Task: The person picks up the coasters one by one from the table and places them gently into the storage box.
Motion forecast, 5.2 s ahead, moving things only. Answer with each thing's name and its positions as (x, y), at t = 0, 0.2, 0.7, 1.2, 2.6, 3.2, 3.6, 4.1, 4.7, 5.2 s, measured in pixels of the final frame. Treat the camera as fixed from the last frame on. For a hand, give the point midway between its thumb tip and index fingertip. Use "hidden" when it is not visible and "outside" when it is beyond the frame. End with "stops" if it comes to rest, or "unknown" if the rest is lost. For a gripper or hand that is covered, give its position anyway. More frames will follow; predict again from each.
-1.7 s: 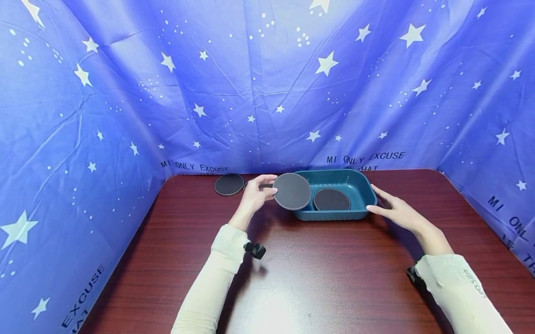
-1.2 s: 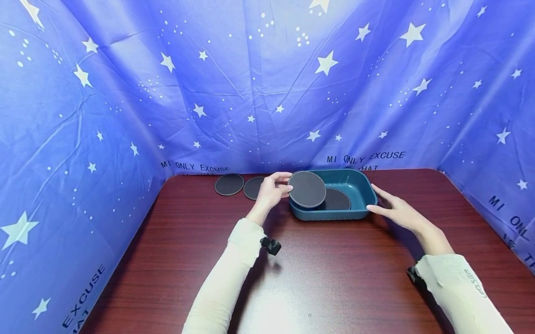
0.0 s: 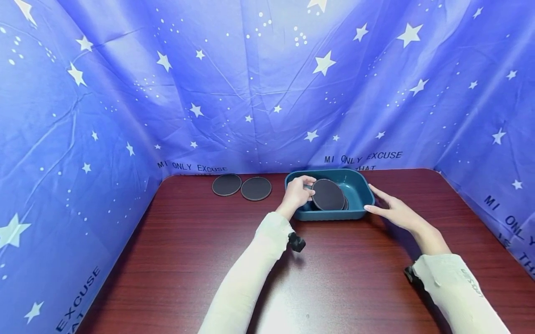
left hand: (320, 187) (320, 188) (319, 190) (321, 195) (294, 174) (265, 173) (249, 174) (234, 177) (224, 182) (228, 186)

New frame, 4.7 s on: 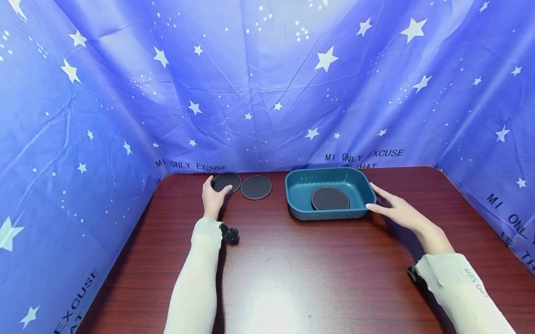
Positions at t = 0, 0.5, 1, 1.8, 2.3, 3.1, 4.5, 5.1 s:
round dark gray coaster: (227, 183) (227, 183) (225, 184) (223, 187) (225, 189) (239, 184) (280, 178) (301, 183)
left hand: (224, 181) (227, 185) (224, 186) (212, 189) (213, 189) (226, 182) (267, 174) (288, 178)

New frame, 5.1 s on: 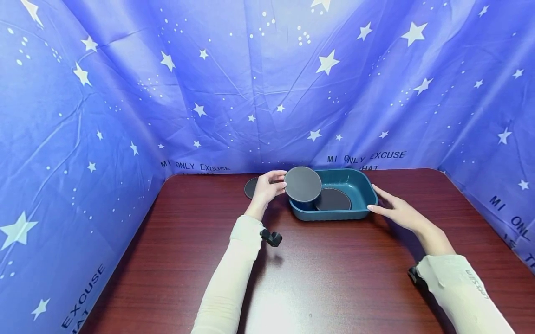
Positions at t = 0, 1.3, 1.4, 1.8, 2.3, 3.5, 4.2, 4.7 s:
round dark gray coaster: (303, 184) (328, 195) (329, 196) (331, 198) stops
left hand: (290, 179) (320, 187) (320, 187) (322, 189) (326, 191) (297, 171) (270, 172) (263, 178)

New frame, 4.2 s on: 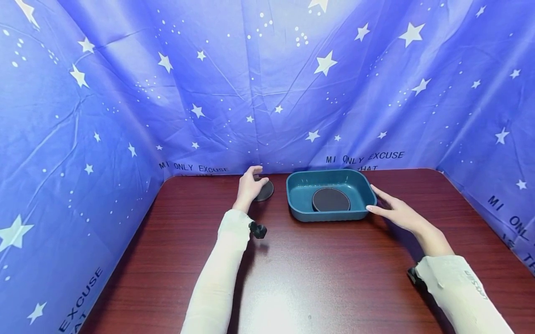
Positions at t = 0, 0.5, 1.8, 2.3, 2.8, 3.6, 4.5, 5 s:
round dark gray coaster: (259, 189) (259, 189) (259, 188) (258, 189) (255, 190) (256, 183) (285, 181) (307, 186)
left hand: (268, 173) (261, 179) (259, 190) (255, 190) (246, 188) (246, 182) (274, 178) (296, 179)

